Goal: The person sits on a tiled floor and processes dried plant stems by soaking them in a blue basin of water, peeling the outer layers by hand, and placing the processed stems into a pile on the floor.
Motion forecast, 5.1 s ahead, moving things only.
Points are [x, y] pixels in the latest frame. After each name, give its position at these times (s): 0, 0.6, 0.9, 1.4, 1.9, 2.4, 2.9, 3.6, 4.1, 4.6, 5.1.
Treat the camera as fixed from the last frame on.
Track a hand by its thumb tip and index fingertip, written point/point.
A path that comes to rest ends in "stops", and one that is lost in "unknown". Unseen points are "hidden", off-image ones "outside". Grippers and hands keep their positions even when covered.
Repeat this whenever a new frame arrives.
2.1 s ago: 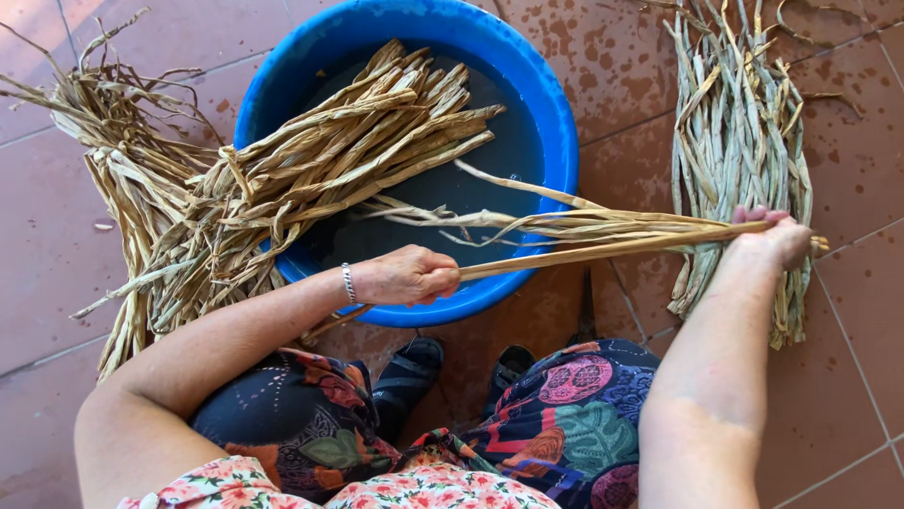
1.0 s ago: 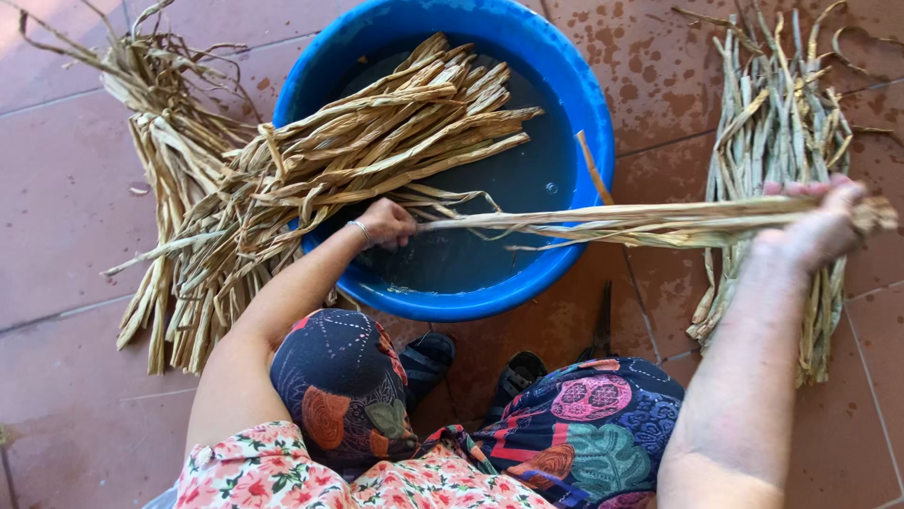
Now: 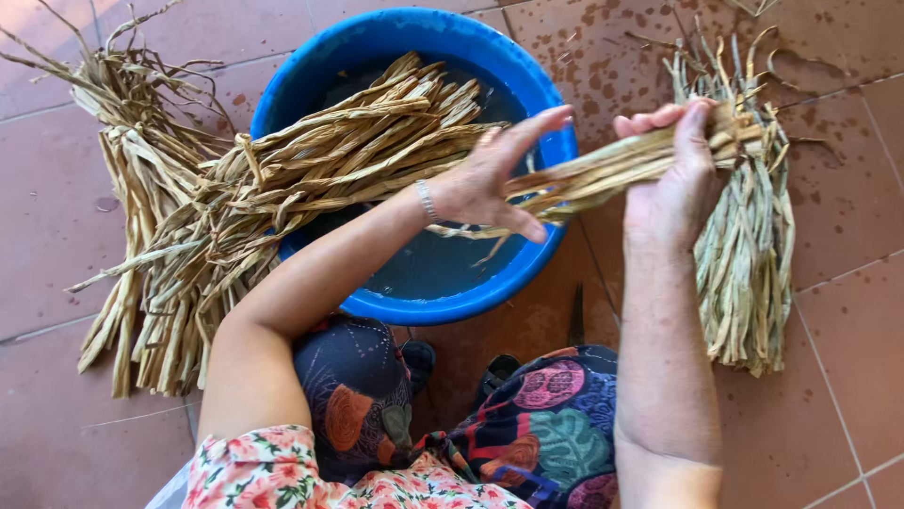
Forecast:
bunch of long dried stems: [600, 170] [583, 185] [499, 198] [449, 255] [532, 171] [547, 140] [479, 223] [746, 206] hidden hidden hidden
pile of pale greenish stems: [742, 233] [742, 233] [742, 233] [742, 233] [742, 233] [742, 233] [742, 233] [742, 233] [733, 195] [720, 188] [721, 191]
left hand: [535, 242]/[554, 114] [447, 220]/[436, 213] [417, 235]/[398, 220] [358, 256]/[364, 240] [516, 229]/[516, 211] [412, 162]/[400, 150] [380, 179]/[385, 167] [501, 251]/[510, 249] [493, 237]/[498, 234] [459, 233]/[465, 228] [428, 231]/[434, 226]
right hand: [713, 106]/[689, 111] [831, 119]/[771, 154] [569, 121]/[576, 116] [504, 158]/[509, 160] [623, 69]/[604, 80] [723, 134]/[696, 135] [584, 261]/[582, 253] [776, 306]/[768, 297] [716, 297]/[751, 297] [677, 272]/[739, 230] [705, 289]/[775, 251]

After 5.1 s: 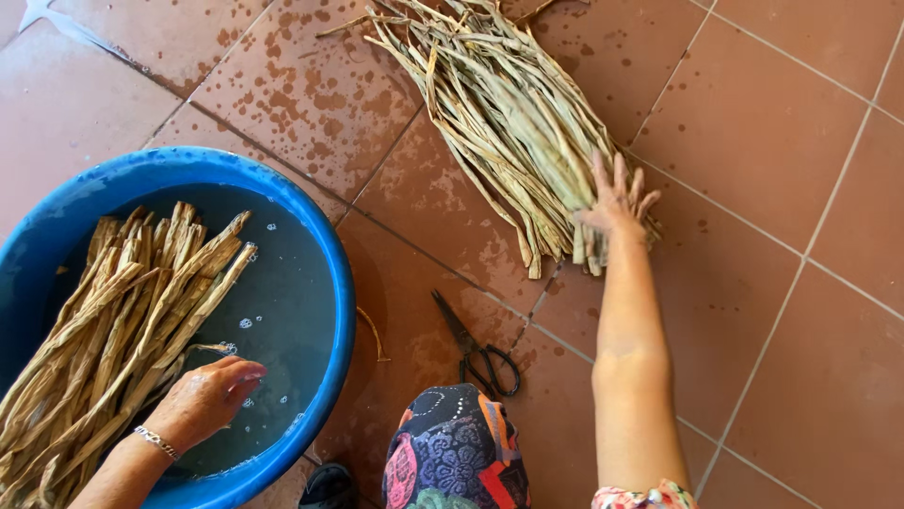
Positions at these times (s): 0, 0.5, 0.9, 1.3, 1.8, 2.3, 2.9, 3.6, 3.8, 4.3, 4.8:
pile of pale greenish stems: [516, 130] [531, 141] stops
small bunch of tan stems: hidden hidden [268, 287] [316, 320] [303, 336] [311, 353] [313, 304] [311, 320] [343, 359] [351, 367] [337, 355]
left hand: [257, 385]/[264, 371] [233, 348]/[230, 339] [279, 333]/[257, 297] [309, 337]/[308, 333] [315, 309]/[326, 311] [309, 332]/[320, 347] [262, 353]/[266, 361] [244, 398]/[244, 392] [264, 392]/[253, 378] [283, 314]/[286, 313] [294, 309]/[306, 309]
right hand: [570, 222]/[599, 149] [499, 205]/[504, 171] [348, 319]/[339, 294] [328, 290]/[323, 292] [313, 304]/[306, 301] [334, 274]/[327, 281] [370, 163]/[364, 167] [368, 149]/[365, 168] [336, 227]/[335, 245] [307, 273]/[316, 280] [286, 288]/[285, 288]

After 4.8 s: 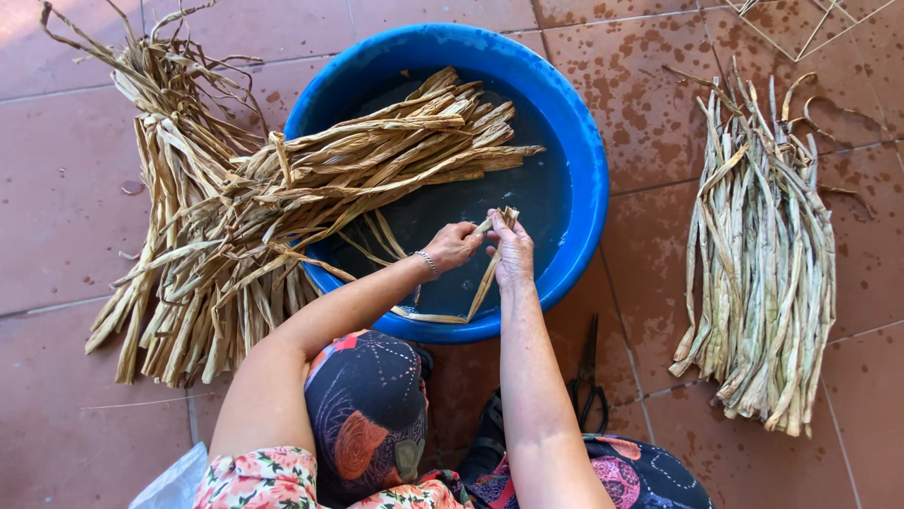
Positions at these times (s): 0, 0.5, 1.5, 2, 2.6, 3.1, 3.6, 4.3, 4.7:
small bunch of tan stems: [477, 294] [474, 280] [471, 277] [471, 281] [458, 272] [469, 275] [447, 289] [496, 262] [524, 230]
left hand: [480, 236]/[480, 241] [491, 233]/[489, 244] [434, 236]/[425, 229] [421, 269]/[423, 268] [466, 238]/[456, 218] [484, 237]/[479, 250] [503, 220]/[494, 215] [435, 225]/[433, 230] [187, 420]/[178, 418]
right hand: [496, 217]/[492, 216] [525, 205]/[518, 206] [532, 194]/[530, 195] [517, 219]/[506, 222] [487, 211]/[487, 211] [493, 213]/[488, 216] [468, 222]/[468, 220] [511, 211]/[512, 209] [533, 192]/[526, 191]

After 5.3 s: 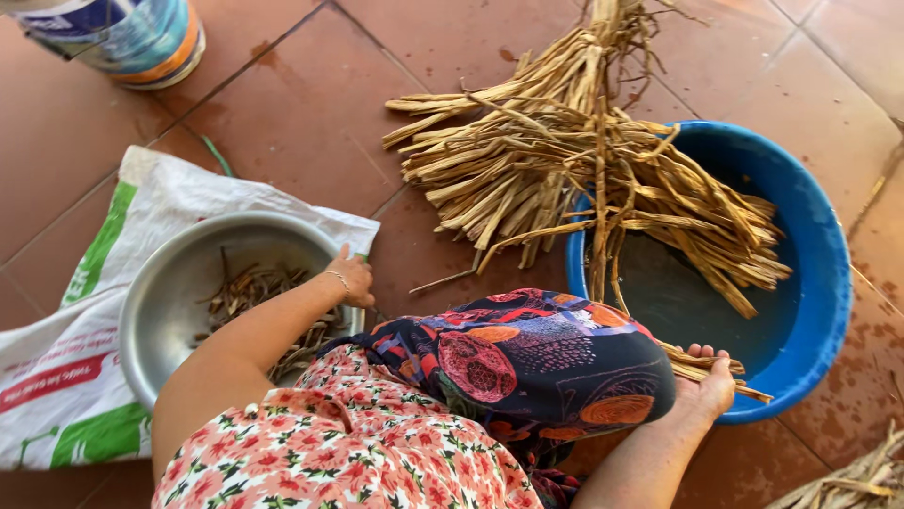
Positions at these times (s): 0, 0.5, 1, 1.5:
small bunch of tan stems: [678, 361] [683, 345] [641, 364] [627, 360]
left hand: [370, 303]/[363, 287] [423, 215]/[418, 210] [598, 98]/[559, 49] [552, 54]/[541, 31]
right hand: [730, 357]/[723, 352] [806, 416]/[800, 409] [744, 420]/[739, 412] [734, 410]/[728, 402]

